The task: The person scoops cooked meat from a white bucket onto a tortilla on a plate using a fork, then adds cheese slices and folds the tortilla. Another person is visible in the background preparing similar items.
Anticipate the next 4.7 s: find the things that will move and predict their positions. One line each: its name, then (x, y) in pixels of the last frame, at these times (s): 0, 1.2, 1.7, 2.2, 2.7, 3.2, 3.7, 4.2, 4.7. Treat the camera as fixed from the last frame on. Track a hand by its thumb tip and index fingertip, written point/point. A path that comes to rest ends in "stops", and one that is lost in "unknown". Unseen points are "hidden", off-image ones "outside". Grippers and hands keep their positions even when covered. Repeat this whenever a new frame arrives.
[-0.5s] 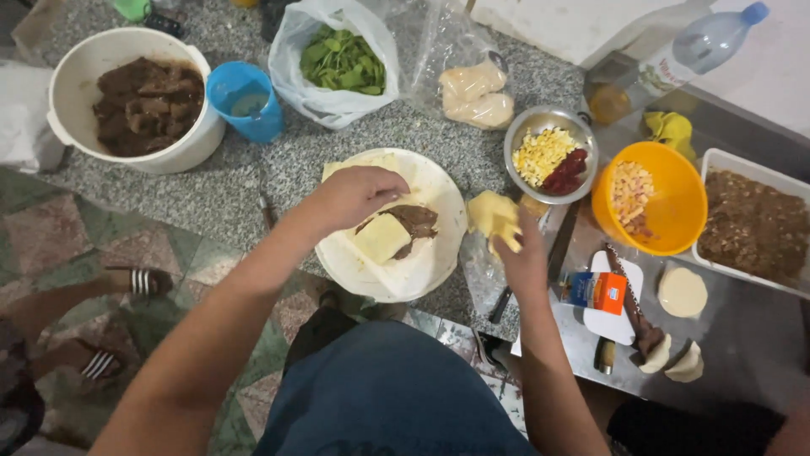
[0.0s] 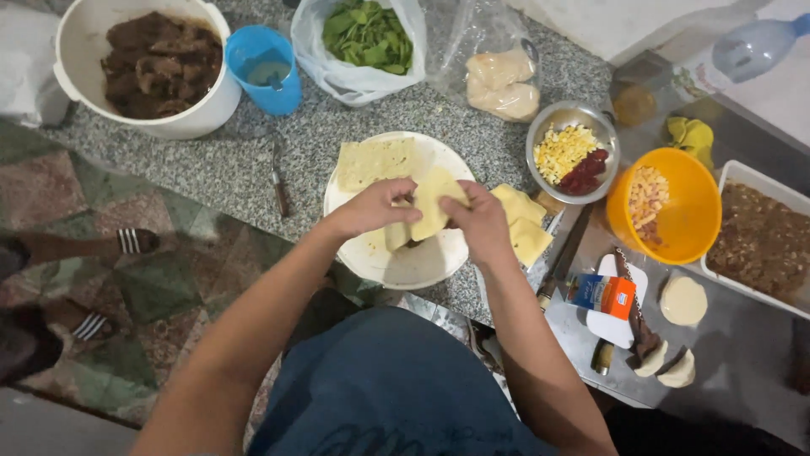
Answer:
yellow cheese slice: hidden (522, 234) (519, 219) (505, 254) (518, 238) (511, 239) (502, 238) (490, 246) (431, 210)
yellow cheese slice: hidden (521, 236) (518, 221) (502, 257) (514, 239) (508, 240) (498, 239) (497, 250) (510, 227)
left hand: (424, 215)/(424, 197) (421, 238)/(432, 214) (443, 241)/(460, 227) (504, 224)/(512, 219) (506, 267)/(513, 254) (510, 242)/(514, 237) (501, 237)/(504, 237) (485, 231)/(487, 230) (415, 201)/(411, 196)
right hand: (441, 199)/(444, 185) (530, 241)/(545, 227) (528, 239)/(540, 232) (518, 244)/(522, 240) (524, 251)/(526, 236) (508, 254)/(518, 233) (497, 254)/(509, 230) (512, 254)/(510, 242) (544, 237)/(545, 226)

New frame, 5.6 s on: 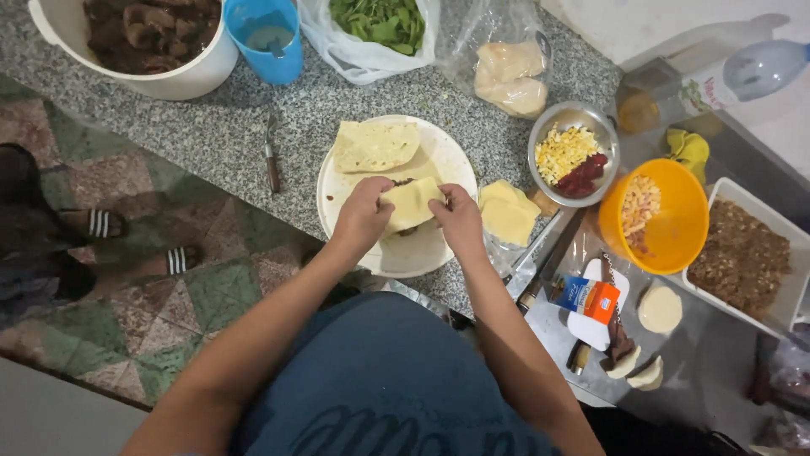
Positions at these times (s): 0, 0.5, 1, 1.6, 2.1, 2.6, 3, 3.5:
left hand: (390, 203)/(390, 183) (399, 222)/(415, 205) (370, 207)/(381, 177) (308, 209)/(302, 207) (326, 135)/(327, 120) (340, 129)/(326, 141) (349, 166)/(353, 152) (284, 207)/(288, 189)
right hand: (432, 202)/(438, 191) (426, 217)/(423, 193) (433, 248)/(446, 214) (465, 278)/(474, 254) (438, 287)/(449, 264) (439, 343)/(463, 330) (477, 348)/(492, 329) (507, 348)/(526, 325)

